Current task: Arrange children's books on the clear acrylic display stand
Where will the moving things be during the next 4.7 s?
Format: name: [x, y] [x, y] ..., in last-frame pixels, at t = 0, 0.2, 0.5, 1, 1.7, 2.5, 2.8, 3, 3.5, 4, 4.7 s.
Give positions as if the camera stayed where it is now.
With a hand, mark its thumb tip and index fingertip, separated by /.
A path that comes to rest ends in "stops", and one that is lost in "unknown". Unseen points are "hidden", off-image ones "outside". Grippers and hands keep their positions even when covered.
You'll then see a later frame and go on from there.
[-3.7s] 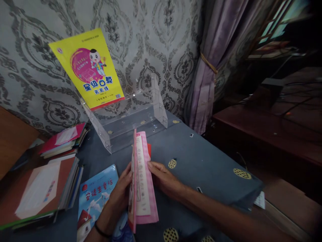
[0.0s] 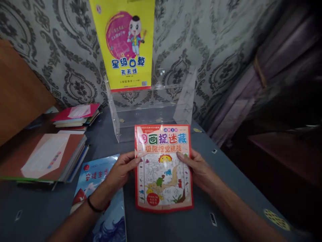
red hidden-picture book: [163, 167] [197, 160] [170, 183] stops
left hand: [142, 159]/[149, 156] [147, 166]/[156, 162] [145, 177]/[152, 176] [144, 181]/[151, 179] [143, 179]/[152, 177] [171, 158]/[179, 154] [181, 201]/[200, 203] [181, 222]/[207, 230] [147, 158]/[153, 154] stops
right hand: [177, 153]/[169, 149] [209, 164]/[193, 154] [188, 193]/[174, 186] [151, 170]/[136, 161] [173, 158]/[164, 149] [188, 156]/[176, 147] [188, 156]/[176, 147] [188, 156]/[176, 147] [160, 173]/[145, 163] outside/[137, 240] outside

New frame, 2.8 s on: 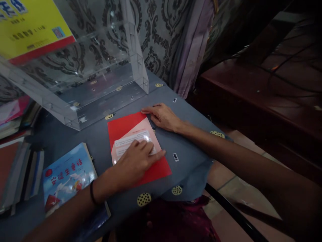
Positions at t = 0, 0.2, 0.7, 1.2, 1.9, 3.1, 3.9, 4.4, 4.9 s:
red hidden-picture book: [136, 146] [136, 146] [136, 146] [136, 146] [136, 146] [134, 132] hidden hidden outside
left hand: [148, 157]/[164, 151] [150, 173]/[170, 168] [112, 135]/[118, 128] [112, 135]/[119, 128] [113, 136]/[118, 129] [109, 140]/[123, 133] unknown
right hand: [151, 115]/[140, 111] [151, 115]/[140, 111] [127, 143]/[109, 141] [136, 203]/[114, 207] [176, 182]/[158, 187] [171, 112]/[147, 128] unknown

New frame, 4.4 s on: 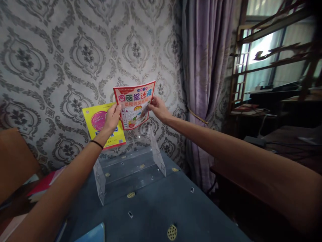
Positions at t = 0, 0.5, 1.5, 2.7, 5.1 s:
red hidden-picture book: [135, 107] [134, 111] [135, 115] [135, 122] [135, 122]
left hand: [122, 103]/[123, 108] [122, 108]/[123, 112] [123, 111]/[124, 116] [122, 112]/[123, 102] [123, 107]/[124, 104]
right hand: [148, 106]/[147, 100] [147, 111]/[147, 107] [147, 115]/[147, 111] unknown

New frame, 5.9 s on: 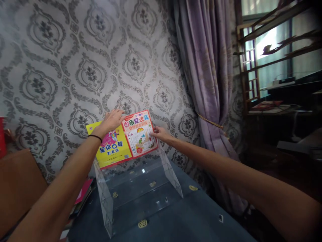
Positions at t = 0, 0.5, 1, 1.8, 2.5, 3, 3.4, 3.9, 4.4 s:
left hand: [124, 116]/[124, 114] [108, 135]/[111, 130] outside/[107, 230] outside outside outside outside outside outside

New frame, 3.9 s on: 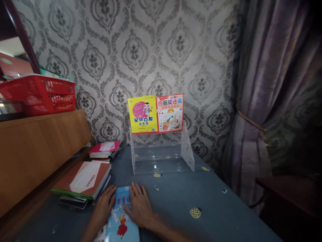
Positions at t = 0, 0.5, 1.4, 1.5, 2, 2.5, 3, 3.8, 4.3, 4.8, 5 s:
blue fairy-tale book: [120, 222] [122, 225] [129, 218] [132, 215] [135, 197] [136, 198] [132, 221] [136, 218] [139, 199] [134, 217] [134, 219]
left hand: [114, 195]/[117, 188] [113, 193]/[116, 187] [120, 188]/[120, 191] [120, 186]/[119, 188] [122, 166]/[124, 169] [129, 177]/[131, 180] [134, 192]/[133, 187] [134, 192]/[138, 186] [134, 193]/[139, 186] [133, 190]/[138, 184] [133, 190]/[138, 184]
right hand: [122, 207]/[128, 187] [129, 201]/[132, 186] [135, 188]/[137, 178] [137, 182]/[141, 174] [140, 182]/[138, 186] [144, 177]/[142, 182] [151, 188]/[148, 186] [139, 191]/[137, 179] [140, 191]/[138, 178] [152, 201]/[148, 188] [157, 208]/[152, 194]

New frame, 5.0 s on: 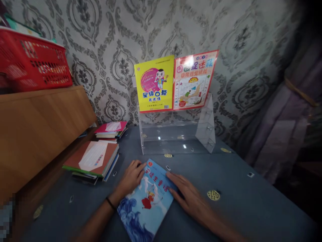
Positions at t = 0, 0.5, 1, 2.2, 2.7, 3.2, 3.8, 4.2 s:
blue fairy-tale book: [145, 198] [145, 200] [145, 200] [144, 199] [144, 199] [142, 198] [137, 218] [134, 229]
left hand: [144, 170]/[148, 164] [143, 171]/[147, 165] [143, 171]/[147, 165] [143, 173]/[137, 173] [159, 199]/[156, 182] [158, 214]/[160, 194] outside/[161, 228] outside
right hand: [171, 189]/[165, 175] [180, 200]/[172, 185] [170, 227]/[160, 206] [171, 211]/[160, 202] [184, 192]/[176, 180] [186, 194]/[178, 187] outside/[171, 218] outside

